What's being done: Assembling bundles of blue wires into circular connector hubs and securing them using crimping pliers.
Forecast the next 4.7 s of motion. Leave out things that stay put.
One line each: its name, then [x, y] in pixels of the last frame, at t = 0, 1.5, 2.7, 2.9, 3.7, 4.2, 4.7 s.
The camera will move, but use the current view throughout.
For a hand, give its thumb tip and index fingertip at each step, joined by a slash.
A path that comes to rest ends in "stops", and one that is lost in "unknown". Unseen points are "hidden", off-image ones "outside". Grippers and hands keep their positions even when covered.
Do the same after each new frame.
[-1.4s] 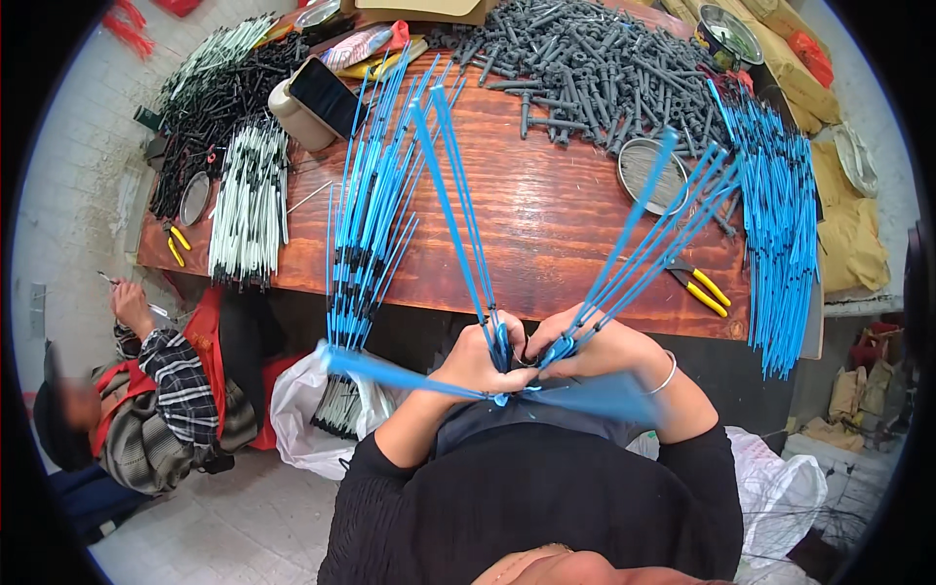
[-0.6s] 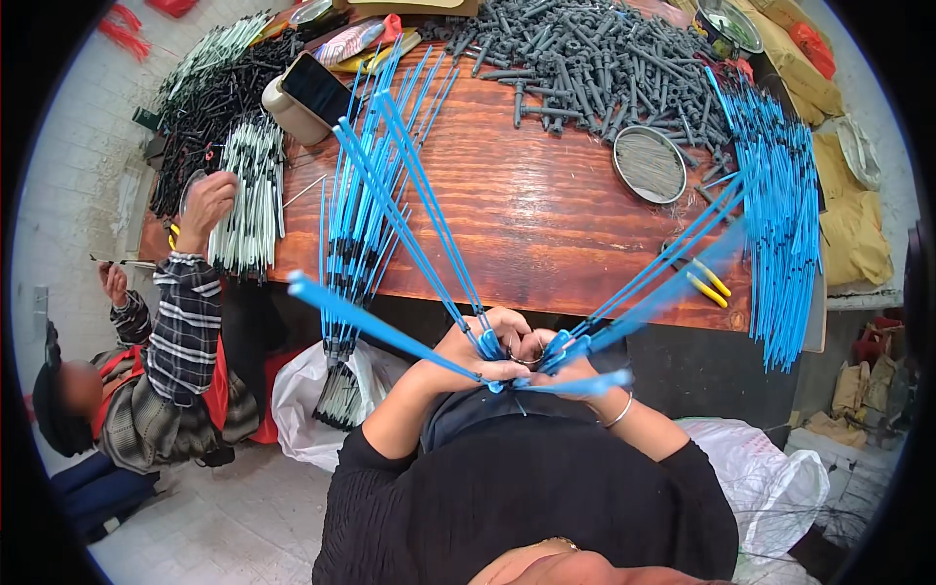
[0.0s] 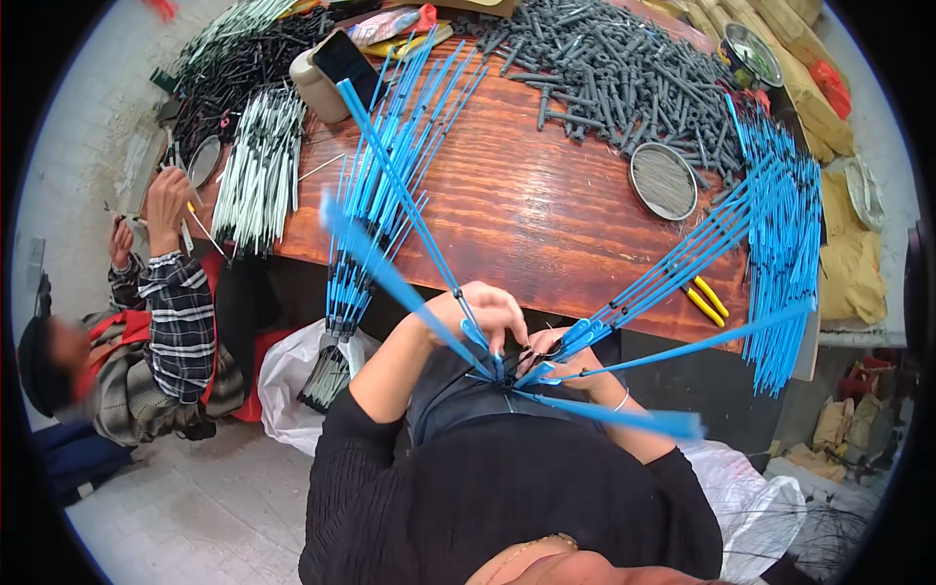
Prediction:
bundle of blue ribs: [524, 366] [648, 304] [559, 375] stops
left hand: [505, 341]/[514, 328] [553, 123]/[554, 120] [546, 357]/[561, 325] [547, 364]/[564, 342] [545, 367]/[564, 349] [546, 386]/[563, 354] [549, 389]/[565, 355]
right hand: [532, 373]/[539, 361] [623, 327]/[620, 321] [573, 388]/[569, 371] [571, 390]/[569, 373] [561, 386]/[561, 366] [557, 386]/[562, 367] [552, 383]/[561, 366]

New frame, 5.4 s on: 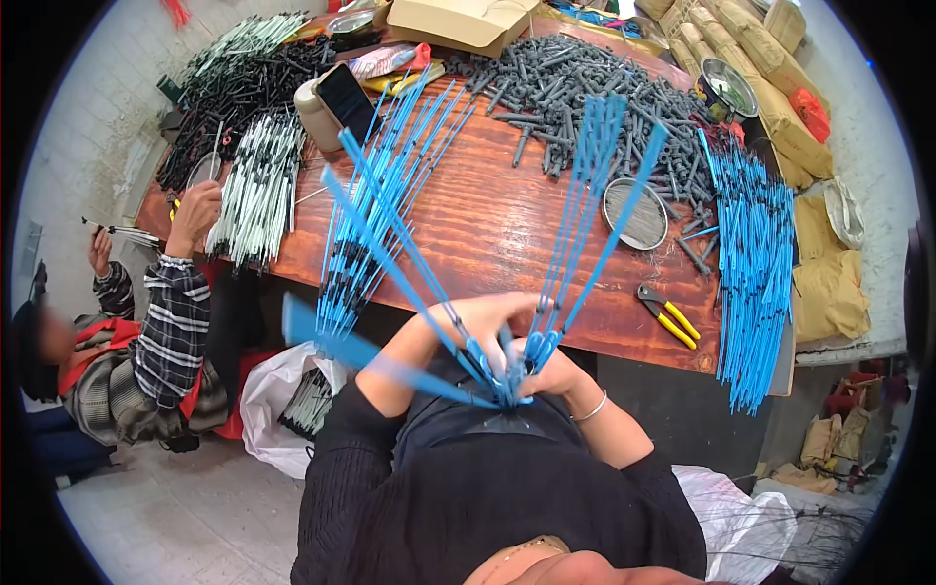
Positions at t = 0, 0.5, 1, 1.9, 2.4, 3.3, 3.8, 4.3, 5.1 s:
bundle of blue ribs: [515, 358] [483, 326] [479, 327] [501, 347] [502, 350] [493, 354] [439, 316] [473, 354] [486, 356]
grey plastic connector hub: [516, 363] [485, 344] [471, 338] [488, 357] [491, 366] [466, 361] [440, 342] [461, 353] [474, 355]
yellow-handled crimping pliers: [668, 316] [668, 316] [668, 316] [668, 316] [668, 316] [668, 316] [668, 316] [621, 351] [533, 379]
left hand: [506, 361]/[535, 297] [484, 355]/[459, 323] [472, 351]/[464, 322] [494, 370]/[488, 342] [498, 376]/[491, 350] [483, 372]/[469, 356] [467, 351]/[455, 345] [492, 374]/[482, 357] [505, 382]/[493, 355]
right hand: [512, 397]/[511, 371] [474, 361]/[486, 347] [485, 382]/[483, 351] [499, 371]/[498, 370] [499, 367]/[494, 365] [486, 365]/[480, 352] [619, 324]/[615, 306] [624, 370]/[622, 349] [539, 393]/[528, 370]

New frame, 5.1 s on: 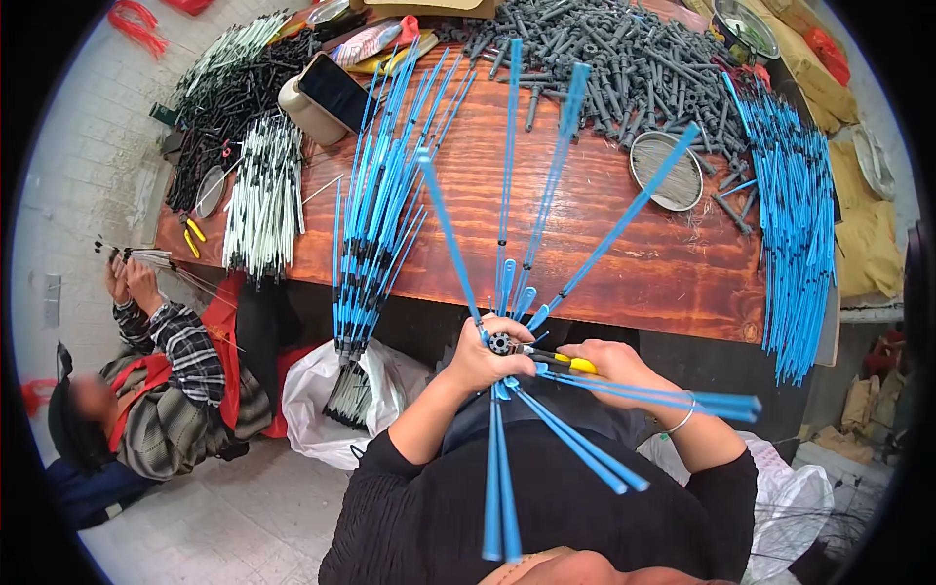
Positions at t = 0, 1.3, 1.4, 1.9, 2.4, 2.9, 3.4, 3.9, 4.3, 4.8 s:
bundle of blue ribs: [515, 344] [516, 331] [520, 332] [524, 330] [549, 321] [567, 320] [553, 308] [513, 224] [541, 185] [452, 211]
grey plastic connector hub: [502, 344] [499, 336] [503, 340] [505, 341] [521, 340] [534, 345] [532, 340] hidden hidden hidden
yellow-handled crimping pliers: [567, 363] [574, 354] [568, 369] [573, 363] [581, 349] [591, 350] [598, 345] [679, 271] [686, 278] [686, 278]
left hand: [536, 371]/[523, 341] [534, 372]/[520, 339] [534, 377]/[523, 342] [540, 374]/[526, 342] [557, 373]/[536, 341] [567, 372]/[540, 341] [562, 354]/[536, 330] [522, 239]/[485, 219] [549, 207]/[509, 180] [355, 179]/[315, 156]
right hand: [574, 378]/[562, 353] [577, 383]/[591, 361] [576, 396]/[580, 389] [582, 394]/[584, 382] [598, 371]/[592, 344] [593, 363]/[601, 351] [610, 353]/[621, 343] [683, 286]/[703, 273] [518, 294]/[520, 247] [468, 233]/[455, 225]

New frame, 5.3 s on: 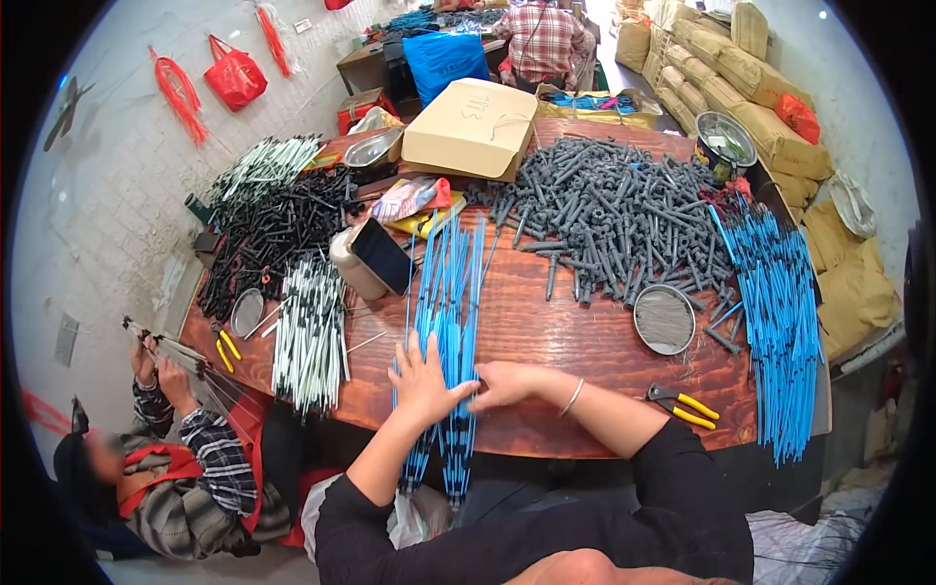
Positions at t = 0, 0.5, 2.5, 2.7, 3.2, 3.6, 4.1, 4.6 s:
stack of assembled blue rib bundles: [436, 358] [442, 343] [443, 380] [443, 361] [443, 350] [445, 347] [436, 343] [436, 343]
left hand: [471, 387]/[426, 333] [459, 397]/[425, 347] [379, 470]/[400, 448] [372, 462]/[390, 446] [438, 374]/[432, 354] [459, 388]/[424, 348] [702, 562]/[732, 543] [618, 464]/[632, 442]
right hand: [477, 384]/[481, 376] [498, 237]/[493, 229] [471, 429]/[470, 434] [469, 409]/[467, 416] [472, 387]/[469, 396] [464, 392]/[456, 398] [520, 444]/[515, 431] [643, 495]/[637, 498]

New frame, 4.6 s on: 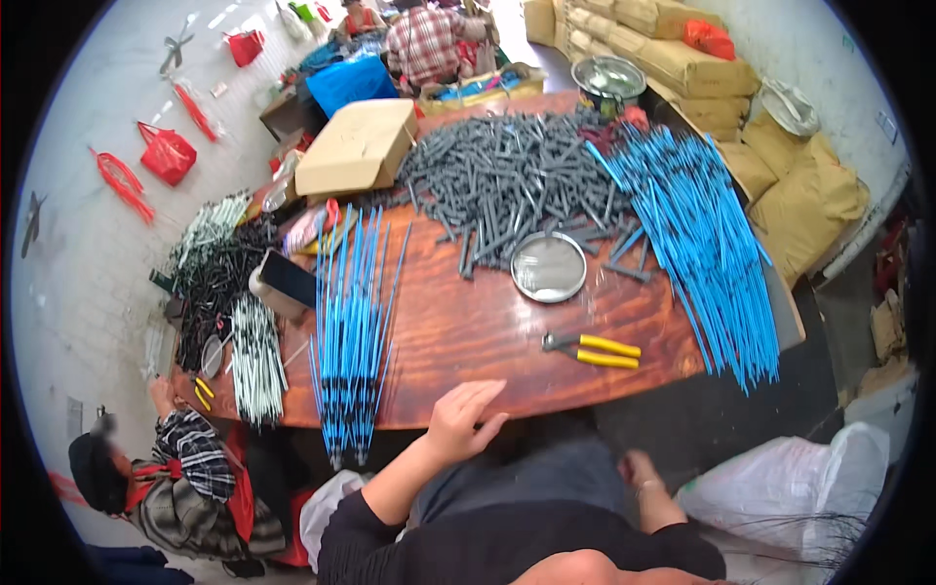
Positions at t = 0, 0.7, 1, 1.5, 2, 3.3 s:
left hand: [509, 414]/[509, 387] [501, 416]/[499, 405] [504, 403]/[499, 389] [647, 513]/[672, 504] [549, 445]/[564, 437] [464, 357]/[475, 355]
right hand: [628, 453]/[623, 458] [609, 433]/[609, 435] [628, 444]/[631, 442] [774, 441]/[767, 447] [699, 238]/[700, 237] [536, 382]/[536, 378]

